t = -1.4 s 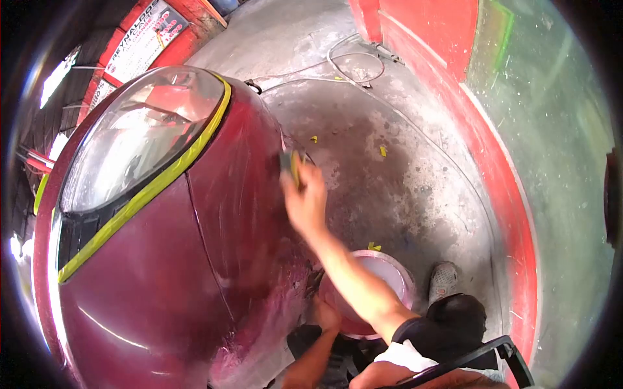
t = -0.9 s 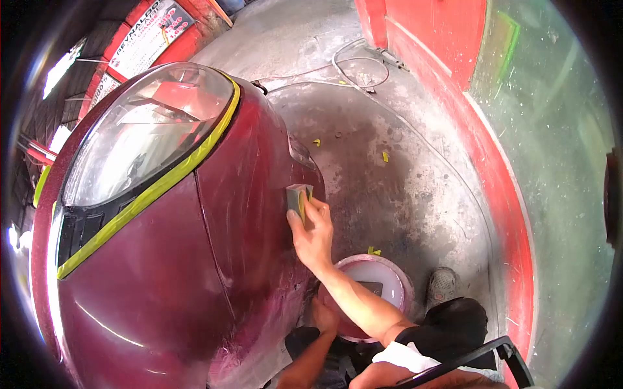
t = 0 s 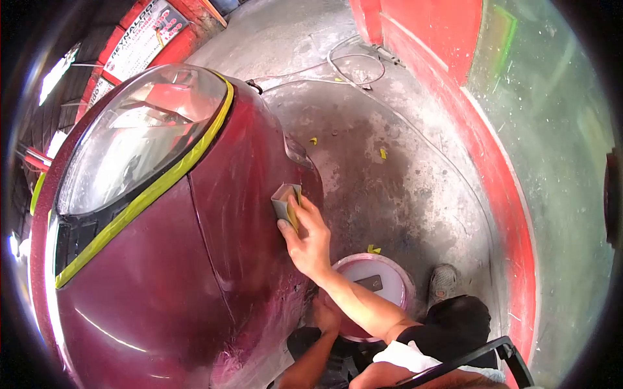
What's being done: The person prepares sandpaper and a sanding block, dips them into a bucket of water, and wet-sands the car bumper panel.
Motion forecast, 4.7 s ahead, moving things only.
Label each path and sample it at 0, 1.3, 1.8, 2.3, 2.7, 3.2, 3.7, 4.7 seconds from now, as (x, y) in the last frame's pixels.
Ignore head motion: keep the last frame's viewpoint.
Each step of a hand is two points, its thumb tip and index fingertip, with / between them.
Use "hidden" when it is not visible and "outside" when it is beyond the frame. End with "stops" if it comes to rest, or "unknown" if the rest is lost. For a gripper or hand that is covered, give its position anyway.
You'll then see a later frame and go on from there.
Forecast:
folded gray and yellow sandpaper: (286, 204) (290, 190) (286, 180) (293, 173) (294, 171) (294, 171) (285, 199) (290, 201)
wooden sanding block: (287, 208) (291, 194) (287, 183) (293, 177) (294, 175) (295, 175) (286, 203) (291, 206)
right hand: (283, 217)/(289, 194) (286, 194)/(288, 171) (284, 193)/(286, 169) (289, 182)/(295, 159) (288, 188)/(294, 163) (288, 181)/(295, 169) (274, 212)/(286, 187) (280, 209)/(298, 182)

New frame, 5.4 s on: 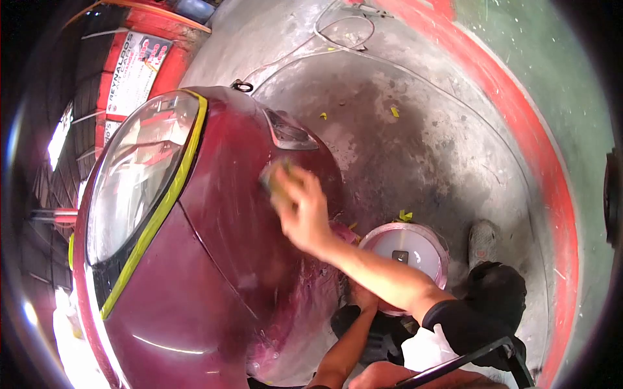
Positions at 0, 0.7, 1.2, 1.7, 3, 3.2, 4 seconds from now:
folded gray and yellow sandpaper: (276, 177) (294, 169) (286, 189) (294, 197) (282, 157) (296, 189) (288, 159)
wooden sanding block: (278, 181) (296, 173) (289, 193) (296, 201) (285, 160) (298, 192) (290, 163)
right hand: (279, 193)/(279, 165) (291, 181)/(290, 156) (288, 202)/(286, 178) (293, 206)/(293, 183) (279, 165)/(279, 140) (293, 197)/(295, 173) (283, 169)/(284, 147)

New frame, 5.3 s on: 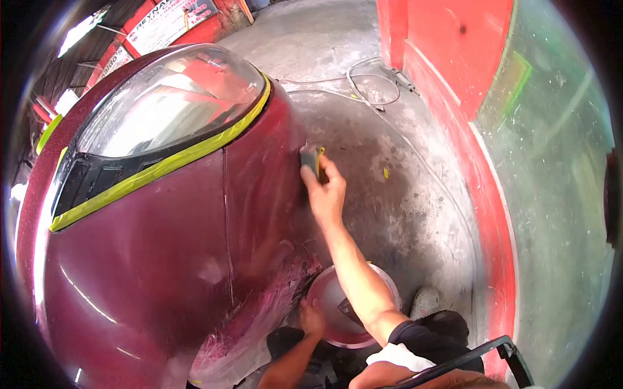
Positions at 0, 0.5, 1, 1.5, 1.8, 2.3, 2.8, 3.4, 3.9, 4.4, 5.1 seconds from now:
folded gray and yellow sandpaper: (311, 161) (308, 180) (311, 185) (313, 160) (311, 160) (303, 194) (314, 164) (310, 165) (303, 193) (311, 163) (324, 244)
wooden sanding block: (312, 165) (309, 183) (312, 189) (314, 164) (311, 164) (304, 198) (315, 168) (310, 169) (304, 197) (311, 167) (343, 273)
left hand: (315, 298)/(303, 299) (314, 299)/(304, 301) (315, 298)/(305, 298) (315, 299)/(305, 299) (315, 299)/(304, 300) (314, 296)/(302, 297) (315, 299)/(303, 299) (316, 298)/(305, 300) (316, 297)/(305, 301) (315, 298)/(304, 297) (302, 281)/(305, 257)
right hand: (304, 171)/(310, 158) (302, 186)/(312, 171) (304, 192)/(315, 175) (308, 166)/(316, 151) (305, 165)/(314, 150) (299, 199)/(311, 180) (308, 167)/(319, 150) (303, 172)/(314, 155) (298, 199)/(307, 179) (305, 168)/(314, 154) (347, 226)/(317, 219)

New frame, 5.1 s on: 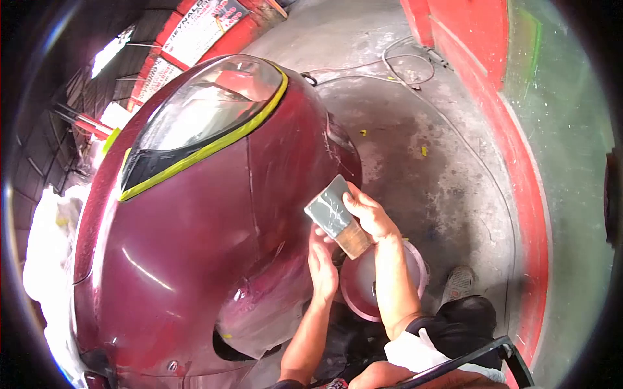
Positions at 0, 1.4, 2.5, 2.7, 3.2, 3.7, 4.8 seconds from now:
folded gray and yellow sandpaper: (330, 207) (305, 222) (306, 218) (306, 216) (303, 214) (305, 214) (335, 216)
wooden sanding block: (348, 233) (348, 231) (339, 226) (340, 227) (348, 218) (345, 219) (337, 218)
left hand: (313, 239)/(322, 222) (315, 236)/(313, 218) (302, 222)/(305, 209) (293, 225)/(309, 206) (288, 228)/(305, 206) (292, 227)/(301, 203) (346, 225)/(305, 204)
right hand: (348, 191)/(326, 187) (345, 229)/(332, 198) (335, 203)/(331, 189) (331, 213)/(334, 192) (360, 189)/(329, 193) (341, 202)/(333, 188) (350, 205)/(340, 201)

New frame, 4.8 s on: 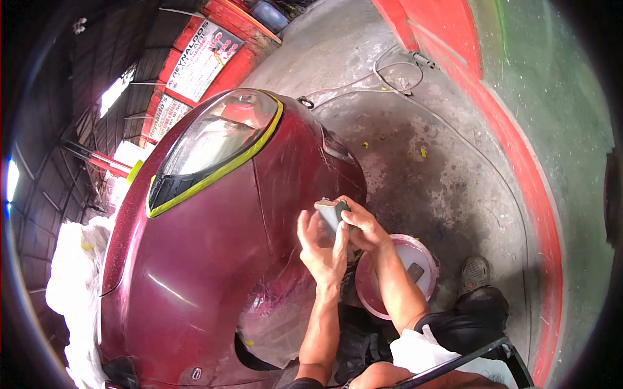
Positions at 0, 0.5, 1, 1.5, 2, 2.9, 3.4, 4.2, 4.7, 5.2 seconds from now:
folded gray and yellow sandpaper: (332, 215) (356, 220) (376, 225) (392, 228) (366, 267) (364, 274) (364, 278) (356, 213) (327, 163) (327, 177)
wooden sanding block: (334, 217) (358, 222) (378, 226) (395, 229) (379, 270) (376, 281) (375, 286) (359, 228) (329, 167) (328, 180)
left hand: (342, 222)/(305, 208) (352, 221)/(337, 202) (344, 169)/(329, 146) (377, 229)/(374, 225) (370, 266)/(373, 260) (365, 282)/(369, 280) (365, 279)/(367, 274) (364, 258)/(338, 240) (382, 280)/(371, 272) (382, 281)/(370, 275)
right hand: (343, 204)/(335, 202) (376, 271)/(381, 267) (381, 273)/(388, 269) (388, 228)/(394, 223) (353, 260)/(360, 258) (318, 200)/(330, 175) (320, 188)/(327, 166) (351, 215)/(354, 200) (325, 172)/(329, 154) (324, 183)/(326, 168)

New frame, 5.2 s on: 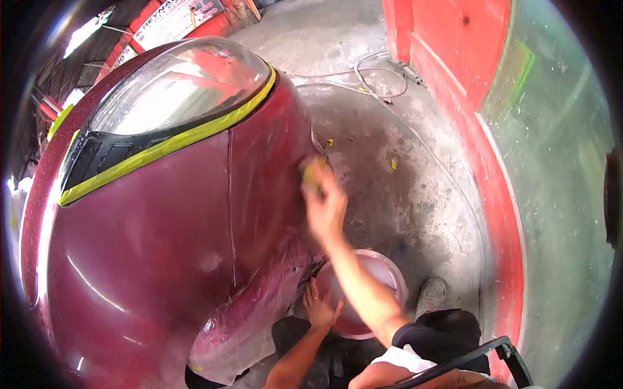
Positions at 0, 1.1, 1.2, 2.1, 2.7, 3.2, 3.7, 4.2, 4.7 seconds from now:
folded gray and yellow sandpaper: (312, 175) (297, 204) (309, 169) (306, 182) (305, 188) (319, 143) (309, 176) (323, 143) (304, 173)
wooden sanding block: (313, 179) (298, 208) (309, 172) (307, 186) (306, 192) (320, 148) (310, 180) (323, 148) (305, 177)
right hand: (307, 182)/(314, 163) (294, 216)/(301, 191) (307, 181)/(314, 158) (303, 194)/(312, 172) (296, 201)/(312, 176) (316, 148)/(326, 133) (302, 186)/(314, 165) (321, 148)/(326, 135) (301, 183)/(312, 165)

